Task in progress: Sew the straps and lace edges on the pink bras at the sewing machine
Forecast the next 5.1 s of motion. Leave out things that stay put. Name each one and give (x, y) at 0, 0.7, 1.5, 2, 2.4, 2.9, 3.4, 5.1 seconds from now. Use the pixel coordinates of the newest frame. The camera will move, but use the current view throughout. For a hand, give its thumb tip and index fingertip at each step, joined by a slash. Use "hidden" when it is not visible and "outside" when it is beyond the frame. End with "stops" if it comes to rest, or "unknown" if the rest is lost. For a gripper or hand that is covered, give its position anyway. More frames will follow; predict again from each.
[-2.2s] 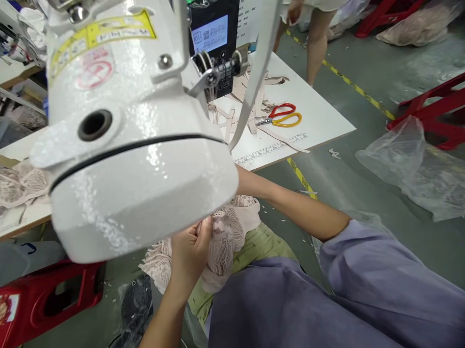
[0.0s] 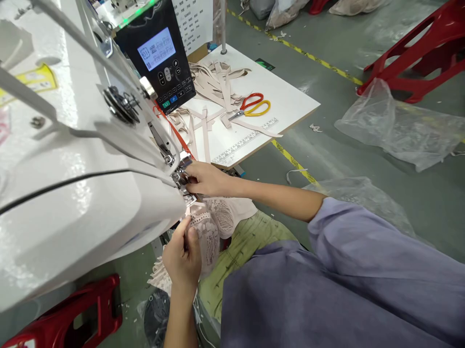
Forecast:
pink lace bra: (214, 224) (208, 226) (211, 226) (207, 222) (207, 228) (208, 223) (211, 220) (259, 202)
left hand: (191, 230)/(188, 217) (188, 228)/(189, 217) (186, 227)/(184, 214) (183, 227)/(183, 219) (177, 226)/(174, 225) (180, 221)/(177, 218) (180, 220)/(171, 222) unknown
right hand: (187, 186)/(193, 184) (186, 188)/(190, 186) (186, 186)/(182, 184) (184, 185)/(180, 184) (181, 185)/(179, 185) (183, 183)/(181, 183) (185, 182)/(184, 182) (239, 237)/(234, 222)

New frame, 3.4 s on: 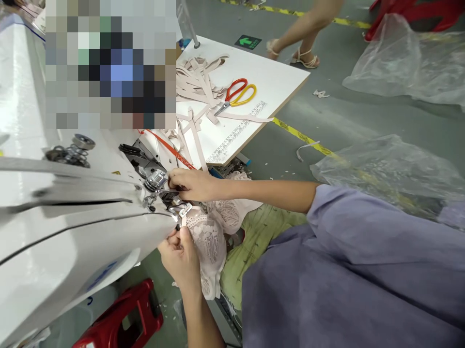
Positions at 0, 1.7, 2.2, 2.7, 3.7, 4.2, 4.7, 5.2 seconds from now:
pink lace bra: (212, 224) (257, 197) (245, 208) (255, 272) (234, 232) (225, 233) (233, 254) (233, 255)
right hand: (180, 193)/(178, 193) (242, 236)/(235, 222) (236, 249)/(232, 241) (249, 288)/(247, 270) (232, 267)/(237, 266) (224, 265)/(229, 268) (215, 240)/(219, 242) (221, 247)/(224, 254)

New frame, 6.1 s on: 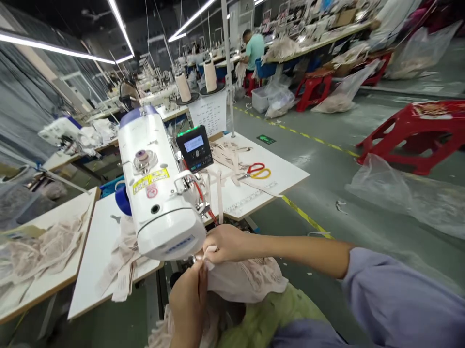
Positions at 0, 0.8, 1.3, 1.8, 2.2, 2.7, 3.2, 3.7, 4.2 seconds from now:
pink lace bra: (240, 278) (226, 288) (226, 282) (233, 268) (234, 265) (235, 263) (233, 264) (226, 273) (210, 333)
left hand: (200, 271)/(201, 264) (199, 278)/(204, 260) (200, 276)/(208, 261) (207, 270)/(207, 259) (205, 272)/(207, 257) (206, 269)/(208, 260) (205, 271)/(205, 257) (208, 275)/(210, 278) (190, 321)/(197, 321)
right hand: (212, 255)/(214, 262) (216, 262)/(207, 259) (220, 266)/(214, 244) (217, 245)/(205, 243) (213, 242)/(205, 241) (215, 242)/(204, 242) (215, 243)/(206, 239) (224, 261)/(226, 263) (192, 294)/(190, 297)

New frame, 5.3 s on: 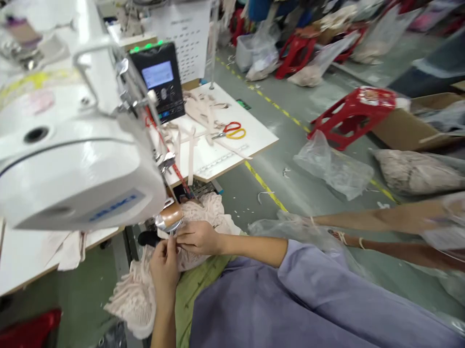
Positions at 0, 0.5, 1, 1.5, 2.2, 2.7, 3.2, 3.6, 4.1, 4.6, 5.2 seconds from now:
pink lace bra: (190, 253) (203, 242) (215, 230) (193, 252) (191, 255) (191, 250) (203, 242) (212, 246) (200, 222) (196, 216) (197, 214)
red and yellow scissors: (230, 131) (233, 121) (254, 175) (215, 244) (213, 248) (220, 242) (206, 156) stops
right hand: (180, 246)/(177, 247) (245, 118)/(242, 117) (254, 183)/(250, 167) (216, 254)/(208, 240) (216, 261)/(204, 242) (220, 246)/(211, 236) (210, 158)/(207, 153) (212, 273)/(198, 252) (177, 198)/(181, 197) (169, 191)/(169, 192) (168, 192)/(167, 192)

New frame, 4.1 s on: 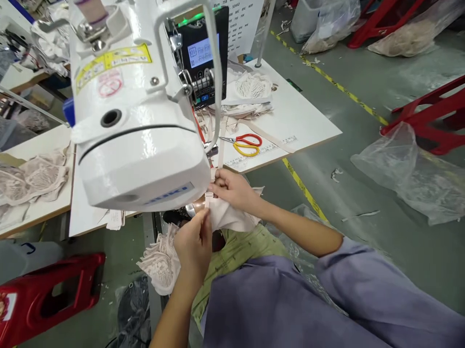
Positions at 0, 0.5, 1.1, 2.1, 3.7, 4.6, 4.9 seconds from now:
pink lace bra: (229, 215) (225, 208) (226, 207) (218, 214) (231, 246) (200, 246) (220, 239)
left hand: (207, 218)/(205, 209) (199, 214)/(199, 206) (201, 215)/(200, 206) (197, 214)/(200, 211) (215, 248)/(219, 246) (176, 261)/(179, 264) (200, 249)/(202, 237)
right hand: (208, 187)/(212, 186) (200, 179)/(200, 180) (199, 179)/(198, 179) (198, 180)/(206, 185) (236, 273)/(230, 275) (212, 224)/(213, 227) (216, 243)/(213, 244)

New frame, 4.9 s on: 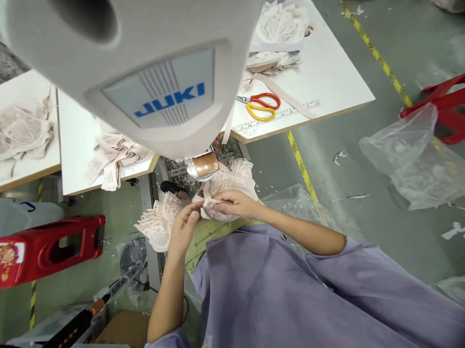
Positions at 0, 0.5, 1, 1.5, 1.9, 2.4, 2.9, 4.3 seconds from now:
pink lace bra: (218, 203) (218, 211) (221, 212) (221, 215) (221, 217) (219, 215) (219, 214) (216, 212)
left hand: (197, 211)/(199, 202) (206, 210)/(208, 210) (208, 210)/(209, 211) (209, 210)/(210, 212) (209, 209)/(210, 211) (209, 210)/(212, 214) (208, 208)/(210, 212) (207, 204)/(208, 203)
right hand: (214, 207)/(210, 208) (214, 215)/(217, 214) (213, 209)/(216, 210) (211, 196)/(219, 208) (211, 204)/(216, 208) (212, 205)/(216, 208) (211, 203)/(215, 208) (217, 207)/(209, 208)

